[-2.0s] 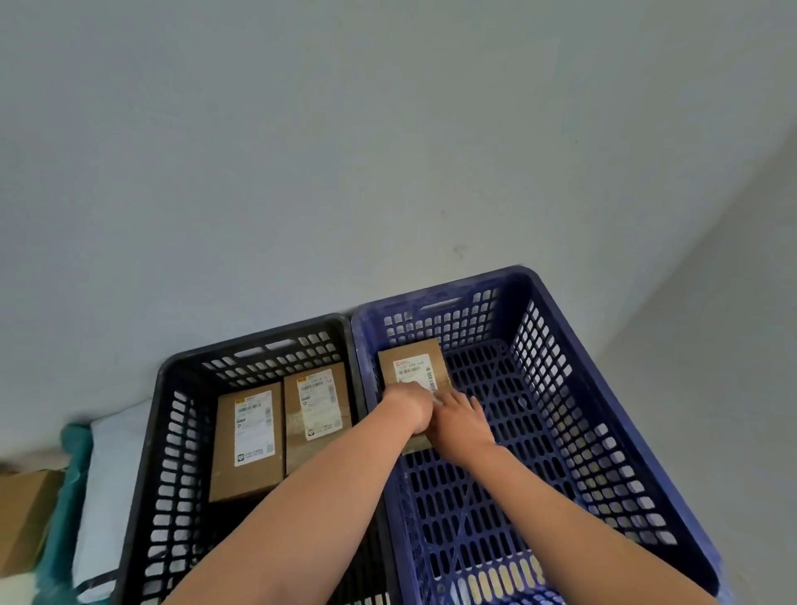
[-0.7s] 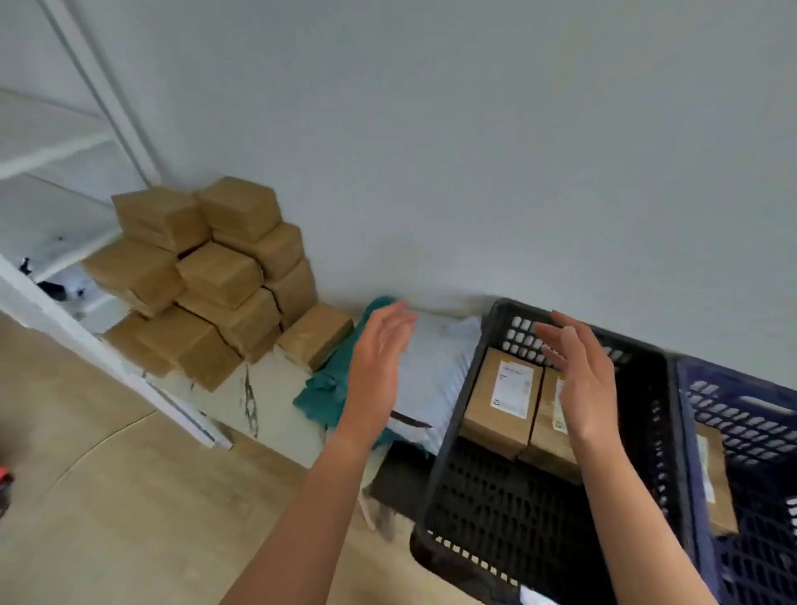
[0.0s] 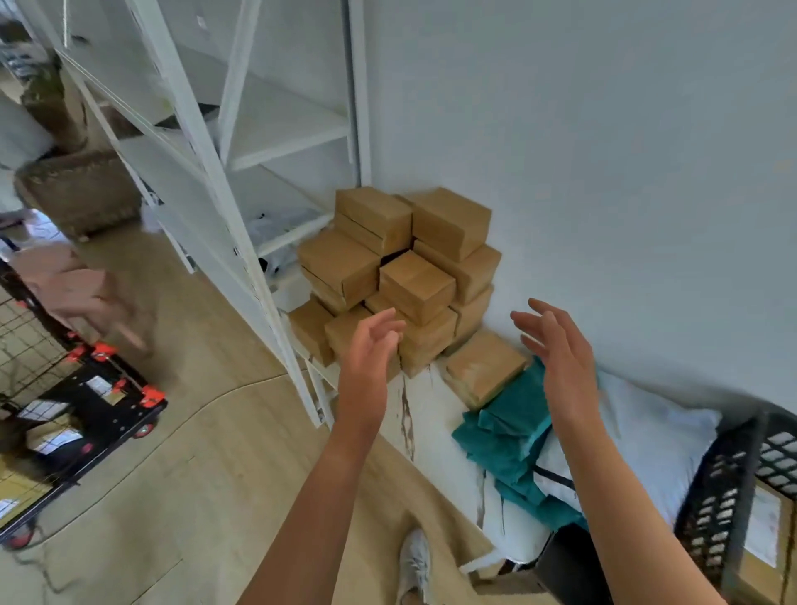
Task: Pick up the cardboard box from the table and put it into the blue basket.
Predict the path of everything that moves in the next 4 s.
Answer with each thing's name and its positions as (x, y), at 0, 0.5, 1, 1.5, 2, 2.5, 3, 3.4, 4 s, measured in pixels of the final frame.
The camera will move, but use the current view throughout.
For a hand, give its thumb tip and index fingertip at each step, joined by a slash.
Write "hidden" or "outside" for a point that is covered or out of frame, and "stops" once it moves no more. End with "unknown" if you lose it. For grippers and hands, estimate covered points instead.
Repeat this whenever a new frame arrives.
taped cardboard box with yellowish label: (423, 332) (423, 332) (432, 332) (460, 367) (497, 376) (510, 261) (480, 239) (468, 222) (560, 240)
small cardboard box: (417, 286) (417, 286) (414, 273) (394, 267) (369, 260) (337, 181) stops
left hand: (393, 334)/(402, 312) (365, 259)/(369, 246) (429, 291)/(426, 271) (413, 302)/(413, 279) (431, 305)/(434, 305) (473, 250)/(484, 225) (452, 236)/(463, 254) (432, 215)/(462, 235) (500, 227)/(523, 185)
right hand: (549, 316)/(527, 302) (437, 310)/(452, 328) (425, 318)/(435, 337) (472, 365)/(481, 394) (499, 385)/(494, 411) (518, 307)/(543, 326) (440, 246)/(509, 220) (415, 225)/(484, 193) (591, 277)/(559, 260)

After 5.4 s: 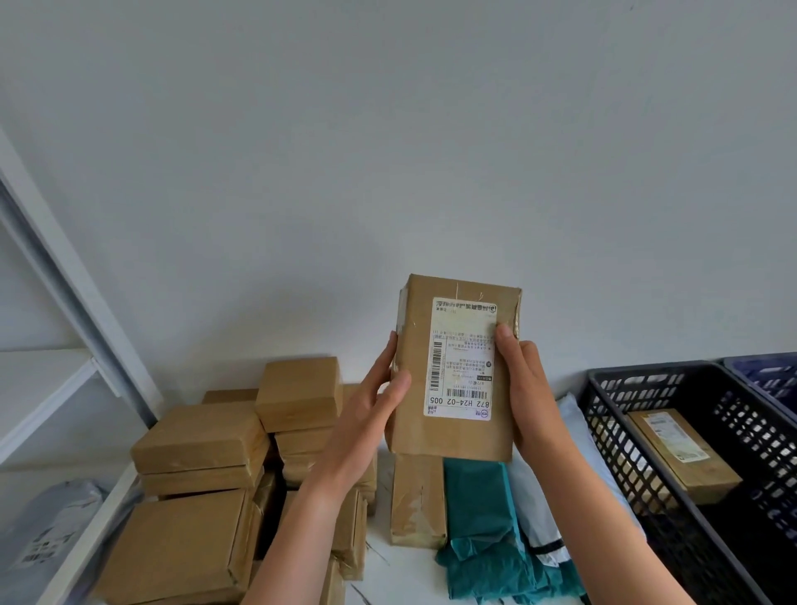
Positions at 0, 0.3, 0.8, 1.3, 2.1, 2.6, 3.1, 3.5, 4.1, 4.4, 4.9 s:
taped cardboard box with yellowish label: (456, 368) (456, 391) (433, 447) (455, 391) (455, 327) (436, 334) (399, 375) (447, 417) (695, 487) outside outside
left hand: (411, 368)/(399, 330) (426, 396)/(413, 330) (437, 408)/(440, 330) (428, 414)/(404, 372) (388, 398)/(377, 323) (375, 402)/(361, 330) (365, 419)/(336, 367) (458, 461)/(441, 432) (636, 451)/(622, 453) outside outside
right hand: (499, 326)/(495, 354) (497, 338)/(518, 327) (451, 453)/(450, 371) (476, 398)/(474, 381) (497, 400)/(492, 318) (462, 408)/(464, 324) (434, 405)/(437, 362) (488, 451)/(512, 425) outside outside outside

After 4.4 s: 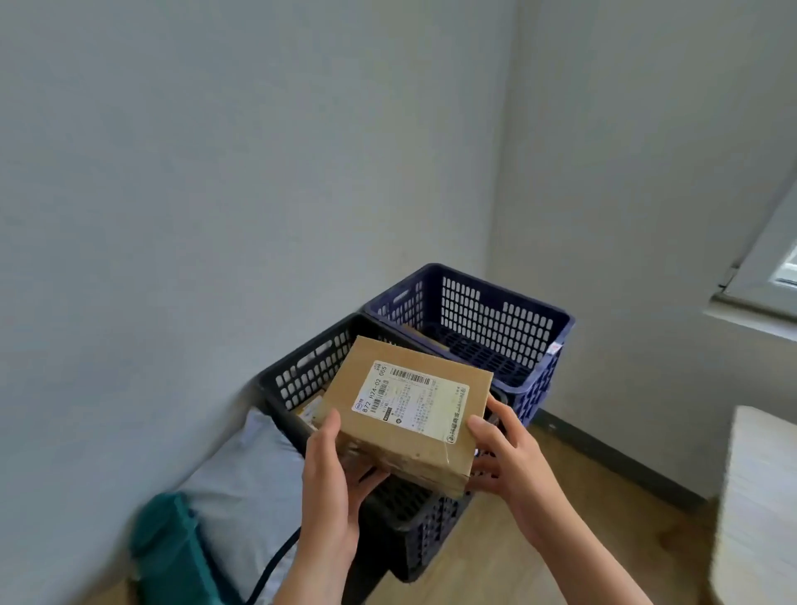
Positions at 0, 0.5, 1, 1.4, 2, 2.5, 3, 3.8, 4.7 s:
taped cardboard box with yellowish label: (407, 413) (501, 317) (491, 285) (473, 322) (445, 324) (447, 319) (471, 275) hidden hidden
left hand: (336, 413)/(350, 411) (448, 309)/(453, 314) (456, 264)/(459, 276) (437, 317)/(437, 327) (437, 336)/(428, 333) (446, 330)/(441, 322) (416, 261)/(412, 258) (118, 583)/(113, 545) unknown
right hand: (468, 421)/(478, 388) (549, 321)/(555, 316) (508, 292)/(524, 292) (483, 317)/(507, 322) (457, 330)/(460, 330) (459, 328)/(466, 337) (471, 240)/(460, 240) (314, 327)/(292, 340) outside

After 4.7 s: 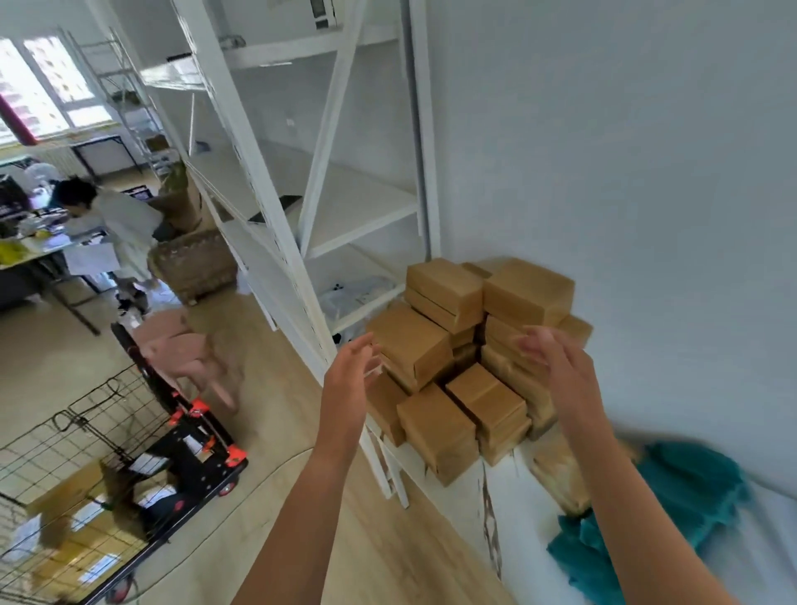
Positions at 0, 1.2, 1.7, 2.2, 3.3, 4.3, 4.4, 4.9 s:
cardboard box with red-and-white label: (408, 342) (405, 345) (477, 362) (634, 289) (574, 253) (520, 350) (532, 334) (594, 284)
left hand: (363, 349)/(378, 336) (376, 306)/(363, 322) (447, 293)/(439, 320) (564, 299)/(577, 258) (500, 237)/(544, 251) (514, 320)/(569, 293) (536, 285)/(588, 248) (544, 280)/(563, 236)
right hand: (543, 335)/(520, 333) (431, 326)/(436, 349) (521, 351)/(515, 383) (595, 342)/(633, 350) (564, 291)/(609, 273) (523, 359)/(571, 292) (530, 345)/(588, 294) (576, 307)/(633, 296)

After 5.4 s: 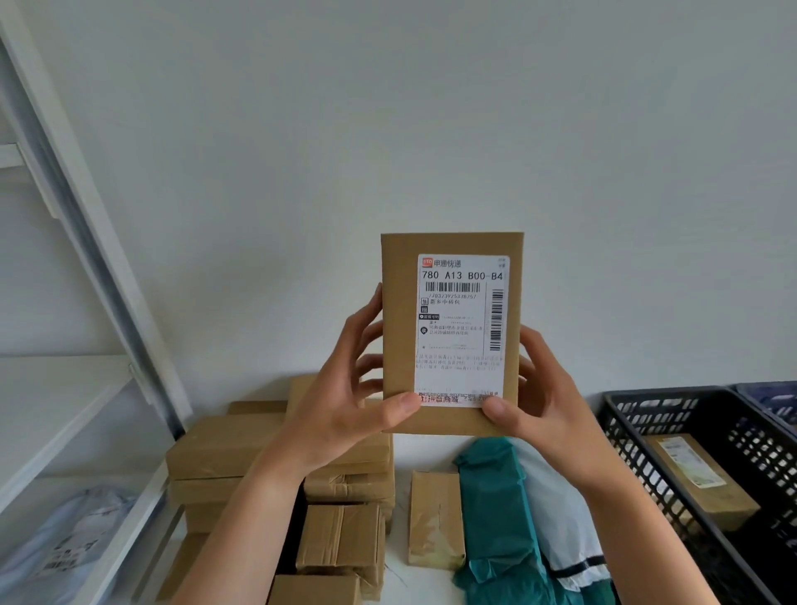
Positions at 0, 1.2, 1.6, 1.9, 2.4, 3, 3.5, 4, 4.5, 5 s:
cardboard box with red-and-white label: (452, 333) (402, 347) (393, 383) (454, 432) (741, 480) outside outside outside outside (793, 442)
left hand: (419, 404)/(387, 299) (382, 397)/(354, 318) (402, 424)/(349, 373) (405, 420)/(406, 413) (703, 454)/(675, 437) outside outside outside outside outside/(788, 415)
right hand: (476, 405)/(489, 323) (426, 393)/(437, 335) (417, 423)/(461, 392) (508, 456)/(516, 438) outside outside outside outside outside outside

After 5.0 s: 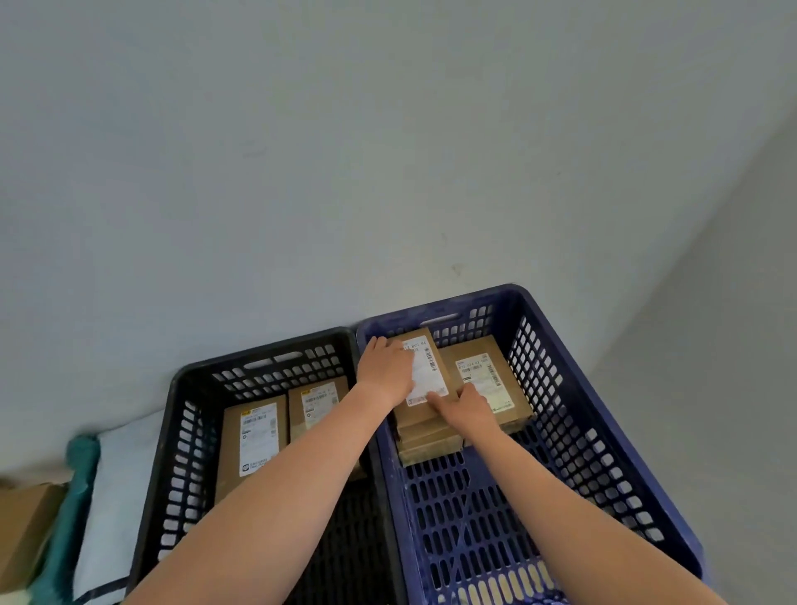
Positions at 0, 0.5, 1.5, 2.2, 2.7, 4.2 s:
cardboard box with red-and-white label: (421, 380) (421, 384) (367, 412) hidden hidden hidden
left hand: (408, 375)/(405, 354) (415, 359)/(410, 335) (71, 421)/(87, 395) outside unknown
right hand: (425, 391)/(458, 388) (443, 354)/(465, 351) (343, 317)/(324, 313) outside outside outside

